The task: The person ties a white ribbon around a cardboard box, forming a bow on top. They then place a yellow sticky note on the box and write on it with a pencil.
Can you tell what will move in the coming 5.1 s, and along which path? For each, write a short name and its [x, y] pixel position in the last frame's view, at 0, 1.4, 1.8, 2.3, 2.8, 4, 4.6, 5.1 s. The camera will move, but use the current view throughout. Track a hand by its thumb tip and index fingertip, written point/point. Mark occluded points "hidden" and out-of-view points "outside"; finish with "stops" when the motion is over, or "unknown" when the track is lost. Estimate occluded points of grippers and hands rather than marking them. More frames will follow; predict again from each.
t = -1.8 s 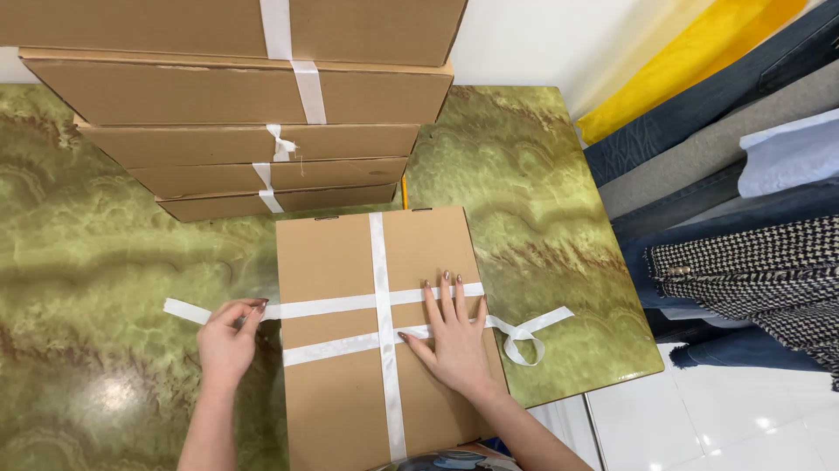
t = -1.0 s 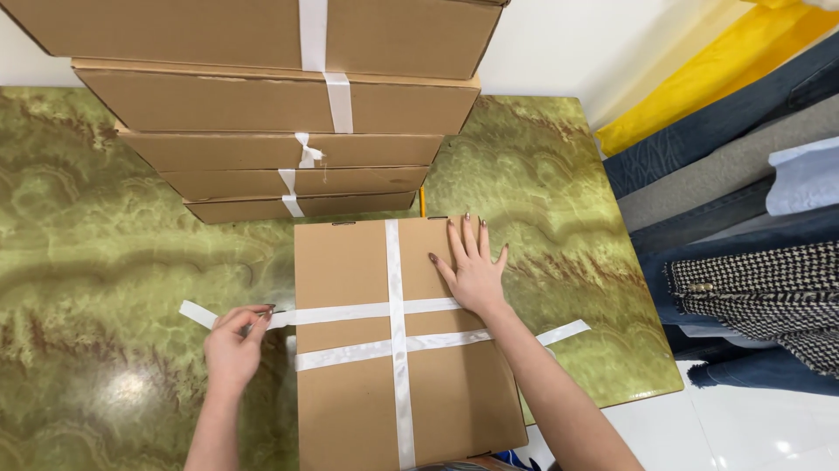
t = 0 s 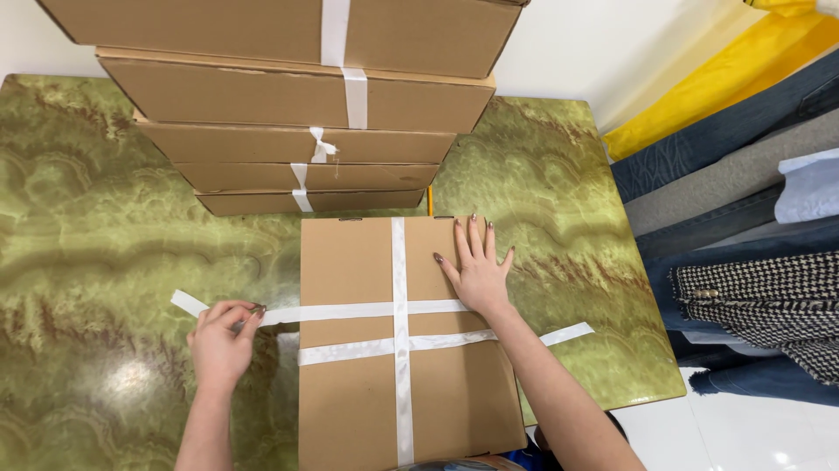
white satin ribbon: [401, 327] [402, 329] [402, 329] [403, 329] [402, 329] [408, 342] [408, 350] [396, 363]
left hand: [262, 314]/[257, 329] [268, 297]/[270, 293] [260, 301]/[265, 294] [262, 293]/[267, 291] [265, 283]/[281, 277] [282, 285]/[309, 287] [295, 291]/[311, 284] [294, 298]/[319, 286]

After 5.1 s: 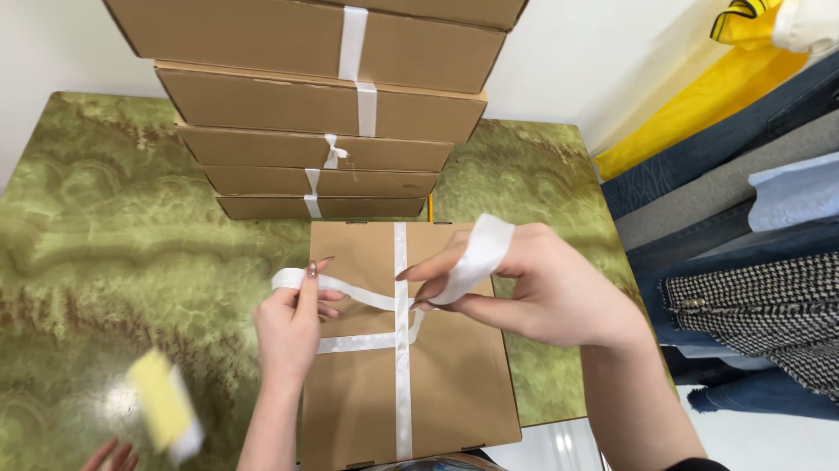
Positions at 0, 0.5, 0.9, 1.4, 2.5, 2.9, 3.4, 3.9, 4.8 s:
left hand: [312, 270]/[333, 265] [335, 287]/[354, 286] [352, 290]/[383, 292] [348, 296]/[381, 306] [362, 283]/[368, 271] [384, 285]/[385, 261] [358, 279]/[380, 269] [348, 283]/[370, 299] [337, 304]/[359, 304]
right hand: [442, 303]/[420, 291] [343, 283]/[328, 276] [310, 252]/[304, 251] [276, 233]/[299, 237] [320, 144]/[307, 133] [307, 162]/[314, 167] [311, 163]/[306, 150] [389, 287]/[390, 299] [369, 330]/[351, 294]

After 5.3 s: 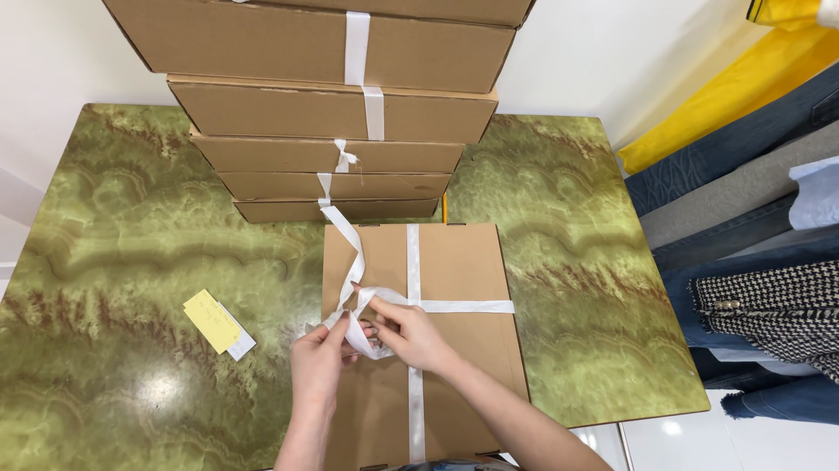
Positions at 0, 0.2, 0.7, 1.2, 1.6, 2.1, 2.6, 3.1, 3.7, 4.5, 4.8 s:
white satin ribbon: [393, 311] [388, 315] [392, 322] [409, 311] [411, 316] [413, 318] [414, 318] [414, 321] stops
left hand: [349, 314]/[362, 324] [356, 321]/[364, 330] [358, 319]/[368, 325] [345, 309]/[363, 316] [334, 311]/[352, 316] [321, 320]/[333, 337] [296, 335]/[308, 357] [272, 346]/[283, 368] [271, 309]/[286, 334] [282, 294]/[295, 320] [260, 291]/[276, 313]
right hand: [383, 328]/[354, 289] [362, 319]/[342, 303] [382, 320]/[385, 326] [462, 292]/[465, 299] [511, 287]/[517, 289] [558, 269]/[558, 273] [578, 250]/[574, 238] [586, 250]/[576, 244] [511, 246]/[512, 224] [371, 317]/[371, 328] [372, 318]/[374, 322]

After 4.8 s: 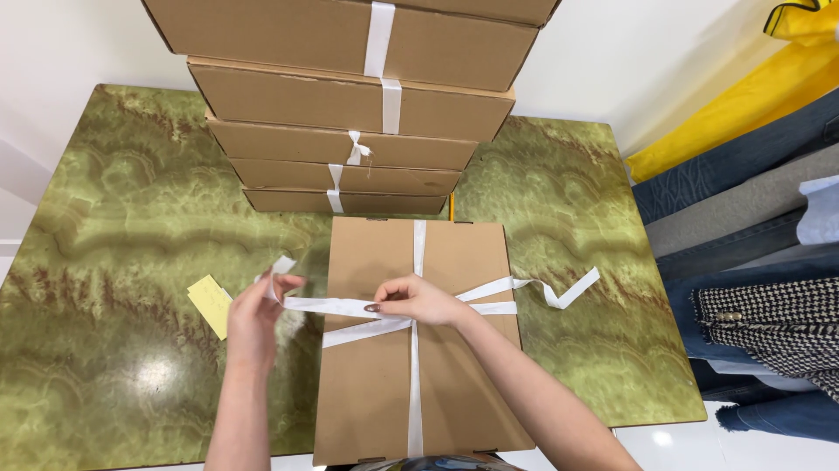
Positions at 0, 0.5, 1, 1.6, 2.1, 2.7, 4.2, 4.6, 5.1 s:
left hand: [266, 278]/[280, 300] [350, 338]/[358, 275] [415, 323]/[405, 303] [414, 290]/[420, 315] [421, 291]/[422, 318] [428, 291]/[438, 313] [412, 276]/[433, 285] [396, 277]/[415, 289] [374, 284]/[379, 322]
right hand: [375, 311]/[377, 315] [386, 302]/[385, 307] [397, 301]/[396, 302] [451, 307]/[449, 292] [454, 304]/[454, 300] [435, 276]/[433, 273] [419, 297]/[423, 306] [421, 292]/[422, 303] [429, 290]/[425, 294]

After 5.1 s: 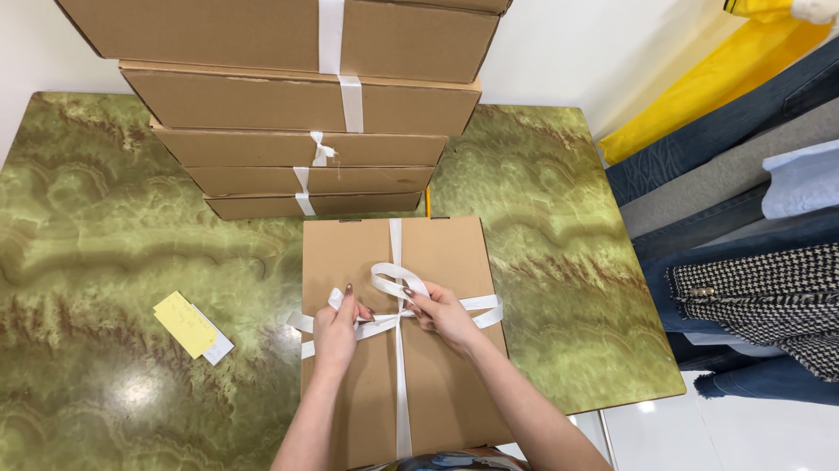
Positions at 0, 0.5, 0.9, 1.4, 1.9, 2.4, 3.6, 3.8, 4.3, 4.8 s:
left hand: [350, 290]/[357, 330] [379, 297]/[401, 305] [409, 284]/[416, 306] [382, 305]/[388, 302] [393, 307]/[388, 310] [395, 321]/[385, 317] [392, 316]/[389, 323] [391, 314]/[388, 322] [391, 311]/[393, 317] [357, 297]/[367, 306]
right hand: [407, 291]/[404, 296] [402, 293]/[403, 303] [395, 305]/[400, 320] [402, 320]/[400, 295] [404, 299]/[399, 300] [402, 291]/[400, 293] [391, 282]/[388, 287] [399, 282]/[396, 274] [404, 321]/[409, 319] [429, 326]/[433, 332]

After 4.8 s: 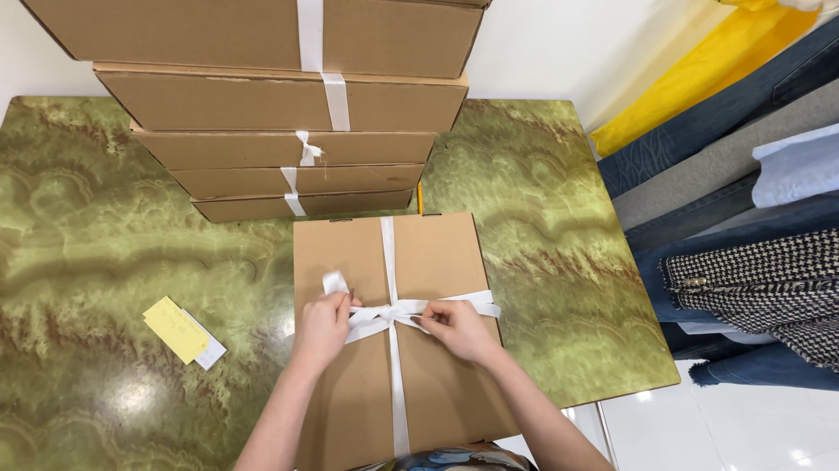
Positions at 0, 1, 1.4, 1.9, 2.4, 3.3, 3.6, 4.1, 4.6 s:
left hand: [348, 298]/[360, 307] [331, 302]/[331, 315] [349, 327]/[345, 294] [406, 301]/[401, 273] [426, 305]/[420, 307] [405, 241]/[388, 215] [345, 263]/[321, 242] [269, 403]/[259, 428] [278, 420]/[283, 440]
right hand: [422, 325]/[426, 331] [449, 335]/[451, 343] [448, 334]/[448, 341] [447, 335]/[447, 342] [445, 334]/[446, 342] [446, 331]/[448, 339] [446, 331]/[448, 338] [449, 235]/[457, 221] [450, 232]/[457, 223]

